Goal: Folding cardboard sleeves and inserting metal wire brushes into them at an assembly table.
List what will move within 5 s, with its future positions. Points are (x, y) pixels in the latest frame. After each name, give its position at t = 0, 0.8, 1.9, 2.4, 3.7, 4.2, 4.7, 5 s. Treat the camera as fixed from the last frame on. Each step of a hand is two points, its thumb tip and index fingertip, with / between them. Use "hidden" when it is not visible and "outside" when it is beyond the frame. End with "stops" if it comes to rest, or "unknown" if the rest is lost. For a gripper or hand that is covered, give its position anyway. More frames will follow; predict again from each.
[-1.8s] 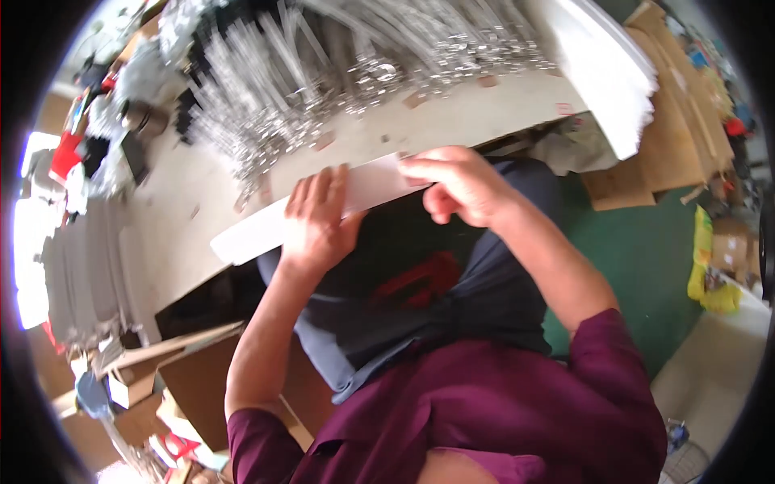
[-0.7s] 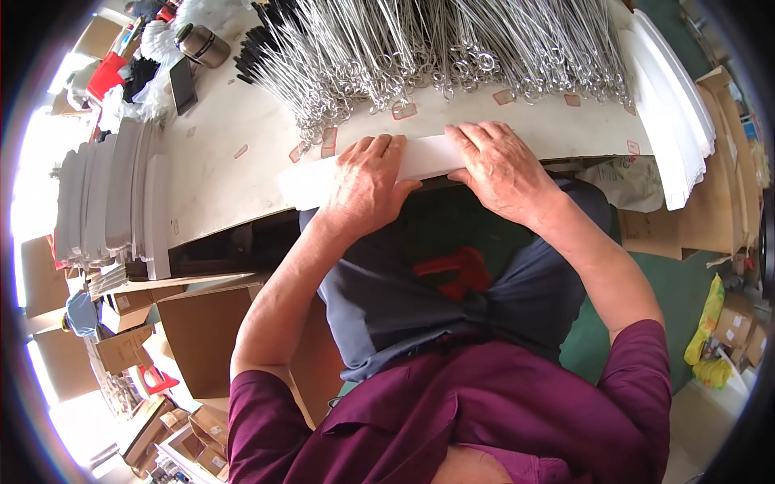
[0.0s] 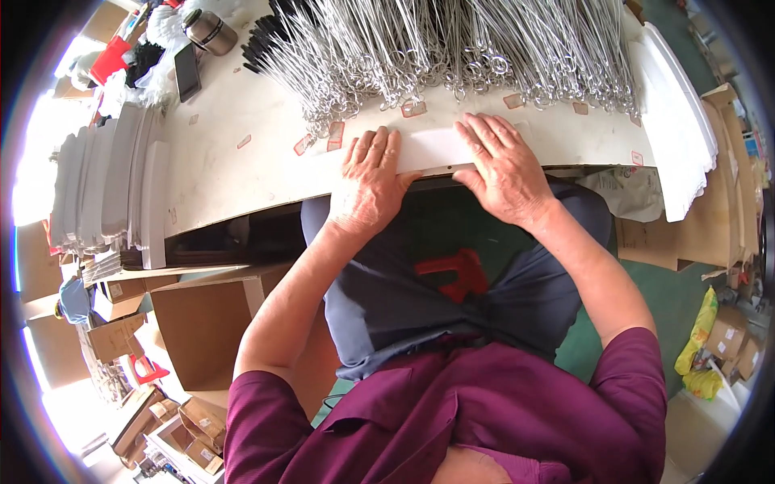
white cardboard sleeve: (412, 151) (421, 182) (415, 247) (420, 256) (423, 259) (417, 259) (413, 258) (419, 259)
left hand: (414, 173)/(395, 132) (365, 208)/(341, 161) (434, 258)/(425, 202) (437, 265)/(432, 229) (430, 265)/(417, 242) (429, 267)/(413, 228) (430, 263)/(415, 237) (435, 269)/(421, 236)
right hand: (461, 170)/(463, 123) (496, 177)/(496, 136) (441, 242)/(440, 238) (437, 251)/(437, 240) (439, 234)/(439, 247) (426, 264)/(427, 235) (424, 257)/(424, 231) (431, 258)/(427, 236)

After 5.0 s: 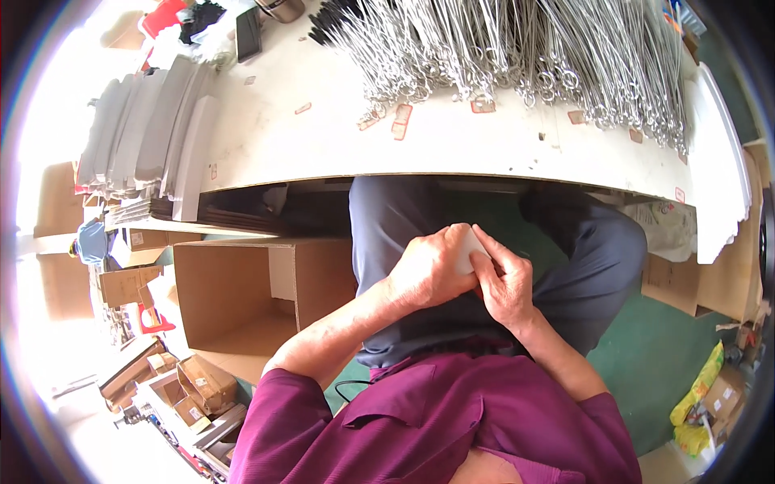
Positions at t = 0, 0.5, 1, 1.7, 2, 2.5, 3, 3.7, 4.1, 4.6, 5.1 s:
white cardboard sleeve: (464, 255) (364, 191) (327, 154) (318, 150) stops
bunch of black-bristled wire brushes: hidden hidden hidden hidden hidden (355, 70) (352, 64) (295, 39) (207, 32) outside (349, 67)
left hand: (476, 268)/(468, 233) (381, 207)/(380, 166) (353, 166)/(351, 125) (373, 122)/(370, 125) (384, 120)/(383, 122) (385, 124)/(382, 125) (387, 102)/(385, 97) (289, 48)/(301, 48) (160, 87)/(175, 82) (123, 103)/(140, 91) (220, 168)/(253, 152)
right hand: (474, 256)/(474, 234) (488, 201)/(486, 177) (485, 167)/(486, 159) (404, 160)/(410, 123) (399, 162)/(406, 126) (397, 119)/(389, 99) (408, 96)/(392, 71) (383, 92)/(373, 69) (381, 85)/(375, 61) (376, 75)/(371, 65) (421, 47)/(358, 48)

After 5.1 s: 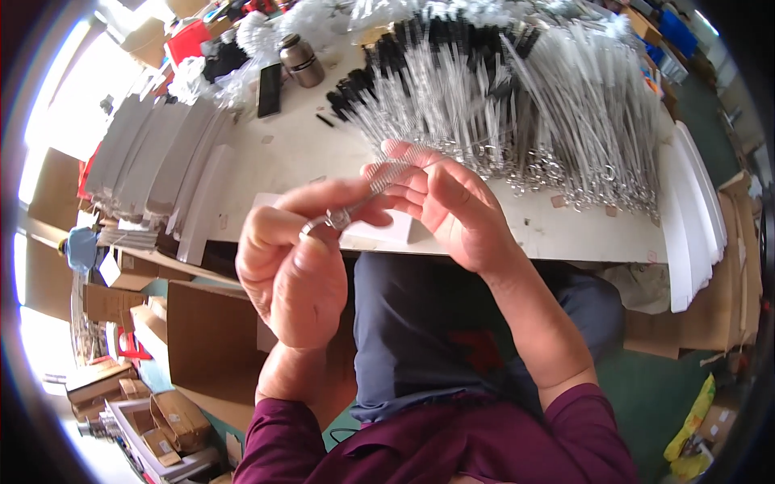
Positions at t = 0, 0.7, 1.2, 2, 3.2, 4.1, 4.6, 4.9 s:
bunch of black-bristled wire brushes: (390, 177) (582, 213) (614, 215) (611, 213) (610, 210) (599, 131) (571, 119) (579, 113)
bunch of white-bristled wire brushes: hidden hidden hidden hidden (585, 118) (569, 21) outside (441, 13)
left hand: (291, 247)/(317, 238) (507, 307)/(511, 308) (564, 219)/(559, 214) (572, 189)/(564, 186) (578, 168)/(570, 169) outside outside outside
right hand: (443, 166)/(386, 146) (599, 209)/(563, 193) (616, 214)/(598, 210) (610, 215)/(592, 215) (609, 214)/(589, 217) (602, 121)/(583, 122) (572, 117)/(555, 124) (578, 111)/(559, 121)

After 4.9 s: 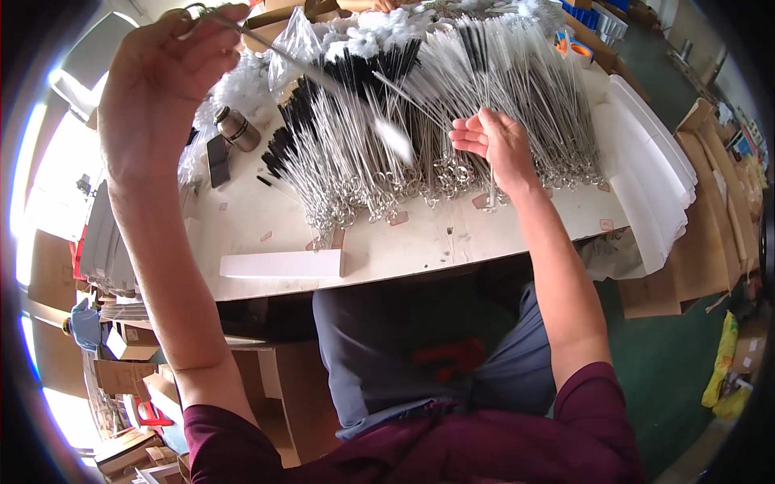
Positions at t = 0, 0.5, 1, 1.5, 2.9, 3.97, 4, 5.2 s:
white cardboard sleeve: (281, 264) (281, 264) (281, 264) (281, 264) (270, 250) (331, 284) (333, 284) (343, 349)
bunch of black-bristled wire brushes: (487, 109) (425, 223) (427, 247) (449, 266) (411, 298) hidden hidden hidden
bunch of white-bristled wire brushes: (310, 73) (416, 239) (430, 247) (455, 268) (423, 301) (432, 319) stops
left hand: (184, 49)/(190, 31) (343, 133)/(345, 144) (367, 199)/(364, 194) (344, 270)/(322, 230) (208, 223)/(224, 213) (287, 257)/(307, 251) (293, 260)/(314, 255) (415, 346)/(409, 323)
right hand: (485, 108)/(469, 124) (435, 221)/(418, 250) (445, 259)/(428, 271) (461, 274)/(452, 288) (435, 315)/(433, 317) (424, 315)/(410, 301) (420, 313)/(406, 295) (417, 344)/(429, 322)

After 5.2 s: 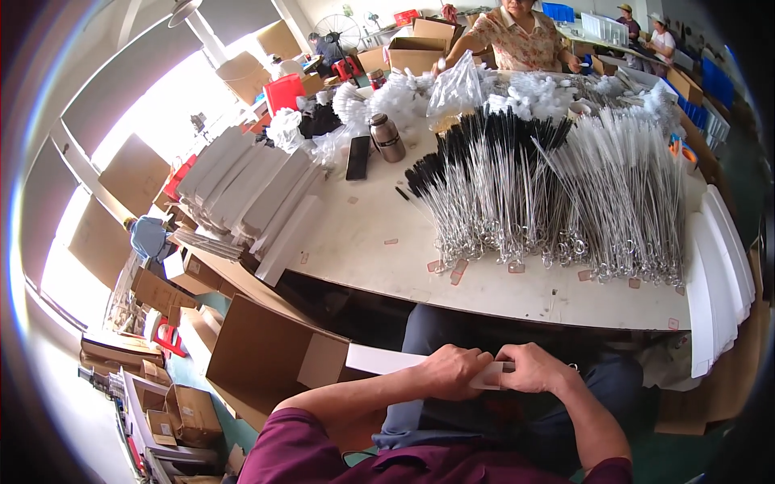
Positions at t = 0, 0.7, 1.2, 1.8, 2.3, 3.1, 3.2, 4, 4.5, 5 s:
white cardboard sleeve: (418, 368) (445, 365) (450, 373) (447, 375) (470, 365) stops
bunch of white-bristled wire brushes: (504, 367) (521, 353) (513, 368) hidden hidden hidden hidden hidden hidden hidden
left hand: (480, 386)/(484, 364) (481, 375)/(480, 349) (475, 381)/(484, 354) (476, 387)/(484, 356) (481, 384)/(483, 347) (482, 389)/(489, 359) (482, 387)/(488, 358) (486, 386)/(481, 355) (483, 389)/(481, 359) (482, 391)/(480, 362)
right hand: (486, 384)/(500, 369) (527, 336)/(526, 335) (520, 360)/(519, 352) (498, 367)/(510, 344) (495, 379)/(499, 357) (497, 374)/(497, 364) (492, 374)/(494, 364) (491, 360)/(491, 368) stops

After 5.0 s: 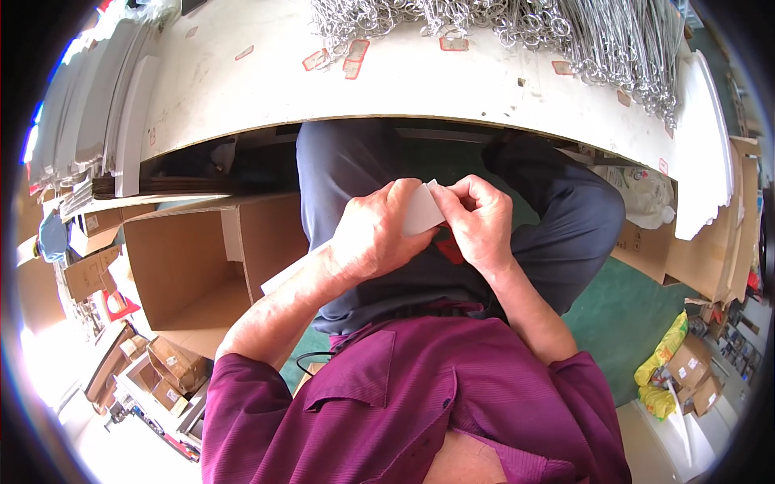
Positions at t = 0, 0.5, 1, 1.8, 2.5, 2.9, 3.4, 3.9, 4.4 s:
white cardboard sleeve: (414, 214) (412, 211) (334, 240) (131, 126) (137, 115) stops
white cardboard sleeve: hidden hidden hidden hidden hidden (692, 144) (695, 145) (709, 142) (434, 116)
left hand: (429, 227)/(417, 186) (427, 218)/(410, 181) (426, 215)/(410, 177) (157, 128)/(149, 131) (210, 101)/(204, 89) (277, 76)/(275, 69) unknown
right hand: (433, 187)/(439, 201) (423, 208)/(424, 175) (422, 201)/(421, 171) (469, 103)/(465, 102) (576, 137)/(576, 140) (676, 198)/(695, 193) (671, 193)/(693, 190) (696, 186)/(718, 190) (508, 174)/(518, 122)

